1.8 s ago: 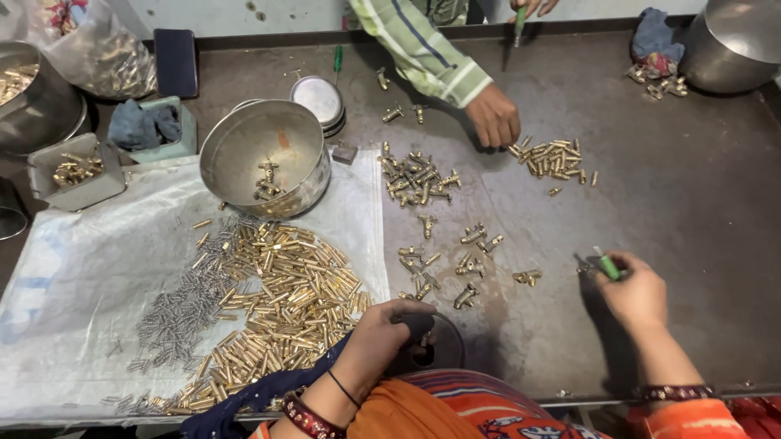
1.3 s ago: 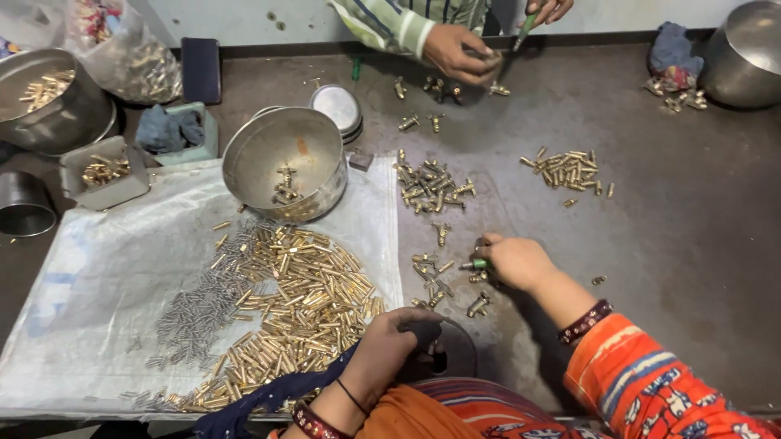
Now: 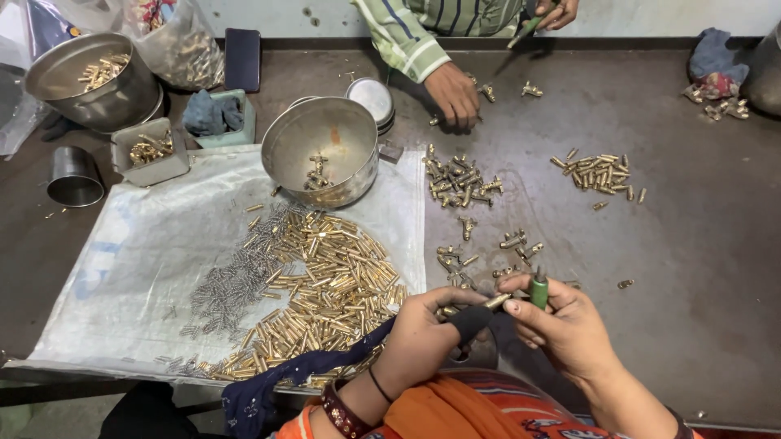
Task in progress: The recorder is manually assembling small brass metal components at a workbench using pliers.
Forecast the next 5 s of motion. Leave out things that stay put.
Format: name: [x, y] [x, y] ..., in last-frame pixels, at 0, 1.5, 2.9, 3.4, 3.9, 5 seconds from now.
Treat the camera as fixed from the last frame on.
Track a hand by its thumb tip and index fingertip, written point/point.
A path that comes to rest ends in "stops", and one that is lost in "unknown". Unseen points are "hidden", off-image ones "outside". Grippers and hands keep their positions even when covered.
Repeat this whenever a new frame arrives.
green-handled screwdriver: [538, 291] [634, 202] [525, 318] [506, 336] [500, 333] [496, 314]
brass valve fitting: [451, 312] [453, 290] [434, 316] [451, 326] [446, 304] [461, 295]
small brass pin: [497, 301] hidden [470, 308] [479, 325] [466, 315] hidden
left hand: [473, 321]/[485, 304] [446, 314]/[466, 286] [465, 322]/[477, 301] [465, 341]/[486, 320] [425, 280]/[439, 261] [450, 252]/[458, 254]
right hand: [512, 307]/[504, 289] [630, 214]/[636, 197] [532, 337]/[524, 305] [524, 338]/[510, 334] [505, 351]/[497, 326] [491, 330]/[492, 307]

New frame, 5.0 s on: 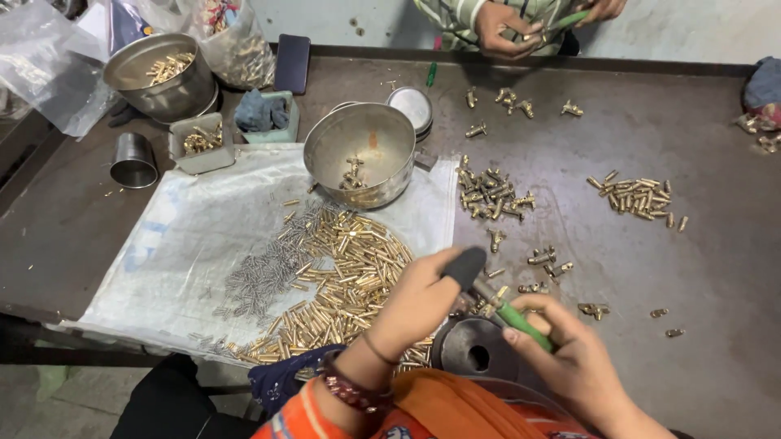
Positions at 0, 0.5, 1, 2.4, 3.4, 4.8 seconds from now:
green-handled screwdriver: [516, 321] [524, 327] [528, 331] [528, 342] [511, 345] [519, 353]
brass valve fitting: [483, 296] [487, 310] [488, 316] [487, 330] [477, 338] [479, 346]
left hand: [476, 252]/[483, 256] [476, 295]/[487, 290] [478, 299]/[486, 298] [469, 325]/[495, 309] [453, 351]/[482, 326] [451, 360]/[483, 333]
right hand: [510, 336]/[513, 313] [523, 342]/[517, 318] [525, 345]/[528, 315] [526, 357]/[529, 328] [525, 356]/[512, 349] [517, 363]/[516, 341]

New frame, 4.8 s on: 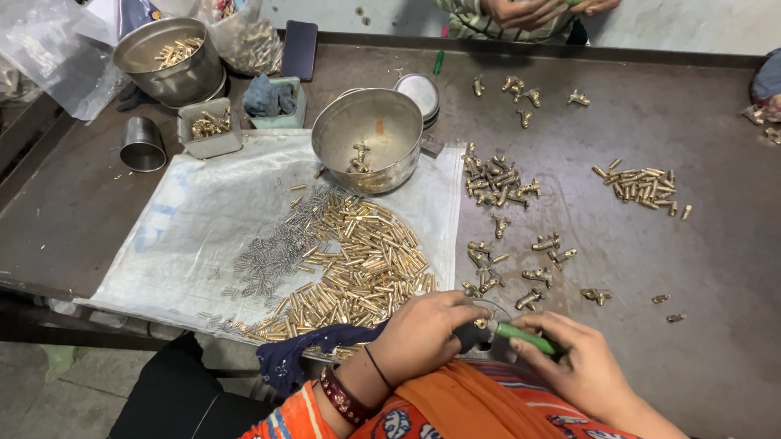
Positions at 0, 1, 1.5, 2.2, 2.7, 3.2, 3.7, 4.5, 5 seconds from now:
green-handled screwdriver: [520, 335] [521, 337] [519, 336] [560, 317] [525, 296] [575, 187] [617, 185] [650, 200] [520, 278]
brass valve fitting: [482, 326] [471, 320] [467, 319] [458, 313] [470, 301] [557, 203] [567, 129] stops
left hand: [454, 340]/[485, 314] [458, 336]/[478, 314] [472, 336]/[480, 321] [466, 332]/[480, 316] [473, 328]/[486, 303] [432, 302]/[447, 266] [429, 306]/[448, 277] [432, 301]/[454, 280] [472, 294]/[505, 256]
right hand: [518, 345]/[518, 324] [523, 354]/[518, 326] [526, 355]/[525, 325] [570, 336]/[566, 312] [501, 309]/[502, 310] [559, 198]/[568, 195] [605, 191]/[606, 196] [648, 208]/[665, 204] [509, 292]/[505, 280]

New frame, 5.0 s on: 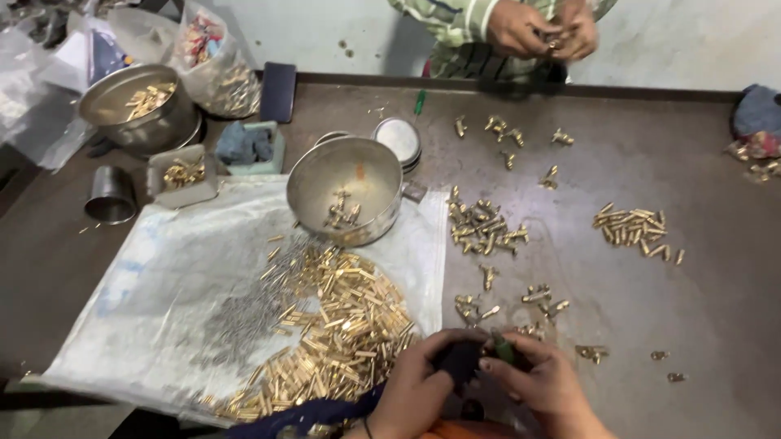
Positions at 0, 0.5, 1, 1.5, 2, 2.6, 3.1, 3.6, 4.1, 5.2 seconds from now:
green-handled screwdriver: [503, 349] [507, 412] [496, 422] [522, 422] [577, 394] [543, 383] [505, 411] [527, 414] [516, 417] [512, 418]
brass valve fitting: hidden [461, 310] [461, 310] [461, 310] [463, 328] [465, 357] [459, 393] [474, 399] [488, 421] [482, 426]
left hand: [447, 381]/[482, 338] [444, 406]/[456, 387] [466, 434]/[480, 416] [497, 434]/[514, 399] [467, 302]/[468, 296] [479, 376]/[483, 354] [472, 421]/[485, 401] [480, 434]/[492, 390] [464, 428]/[483, 417] outside/[486, 414]
right hand: [491, 366]/[486, 350] [508, 434]/[499, 388] outside/[511, 415] outside/[527, 416] [573, 414]/[577, 389] [553, 409]/[548, 372] outside/[523, 402] outside/[512, 409] [531, 435]/[510, 413] [531, 423]/[513, 426]

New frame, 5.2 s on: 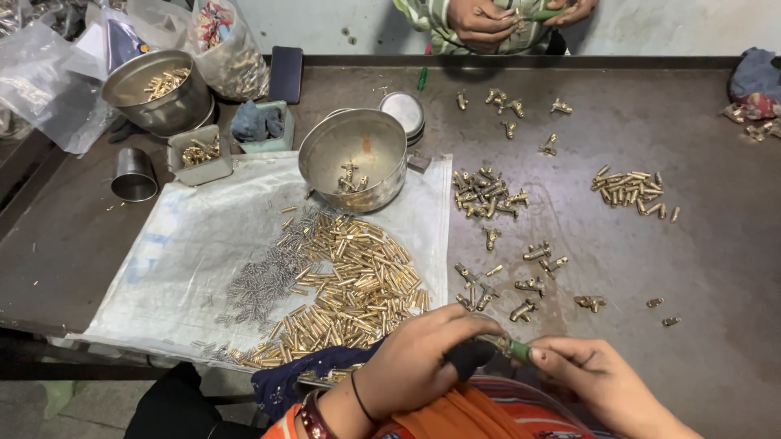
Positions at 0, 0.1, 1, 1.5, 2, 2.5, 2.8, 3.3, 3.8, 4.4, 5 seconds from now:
green-handled screwdriver: [521, 352] [525, 352] [576, 333] [532, 318] [614, 172] [589, 158] [612, 180] [548, 241] [476, 290] [620, 196] [491, 300]
brass valve fitting: [494, 341] [484, 337] [466, 334] [484, 311] [589, 181] [560, 162] stops
brass valve fitting: [536, 251] [536, 251] [536, 251] [536, 251] [536, 251] [536, 251] [536, 251] [536, 251] [455, 300] [415, 310] [466, 308]
left hand: [464, 359]/[497, 330] [478, 353]/[491, 318] [469, 354]/[481, 324] [455, 350]/[472, 292] [411, 325]/[436, 291] [413, 322]/[434, 294] [411, 329]/[435, 296] [422, 349]/[451, 314] [427, 334]/[452, 293] [392, 289]/[407, 280] [448, 313]/[464, 298]
right hand: [539, 354]/[522, 360] [537, 361]/[521, 357] [566, 360]/[565, 332] [515, 334]/[515, 311] [606, 181]/[606, 186] [576, 166]/[578, 173] [600, 190]/[598, 192] [546, 251]/[551, 237] [470, 295]/[466, 280] [608, 202]/[634, 207] [480, 320]/[481, 316]

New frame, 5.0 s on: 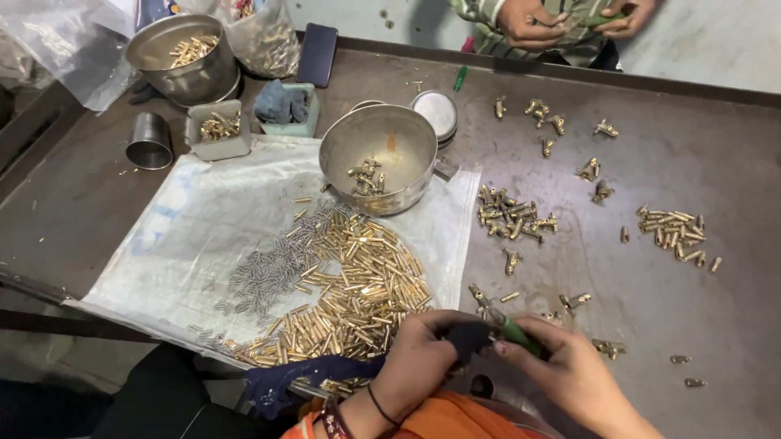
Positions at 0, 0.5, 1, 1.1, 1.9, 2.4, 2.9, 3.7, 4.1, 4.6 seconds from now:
green-handled screwdriver: [515, 332] [522, 384] [520, 387] [528, 383] [539, 385] [546, 392] [549, 397] [534, 392] [548, 391] [533, 384]
brass valve fitting: [486, 332] [480, 357] [485, 364] [470, 352] [488, 346] [511, 362] [511, 366] [495, 368] [506, 359] [507, 366]
left hand: [469, 340]/[488, 327] [470, 360]/[482, 359] [490, 352]/[502, 356] [466, 330]/[484, 335] [479, 376]/[501, 338] [494, 370]/[507, 360] [485, 378]/[509, 362] [486, 378]/[508, 363] [489, 360]/[496, 371] [455, 390]/[516, 362]
right hand: [502, 351]/[502, 346] [522, 400]/[516, 360] [524, 405]/[521, 376] [531, 402]/[526, 377] [538, 403]/[541, 368] [544, 409]/[545, 381] [544, 411]/[552, 383] [533, 409]/[540, 380] [546, 408]/[556, 374] [551, 397]/[540, 404]

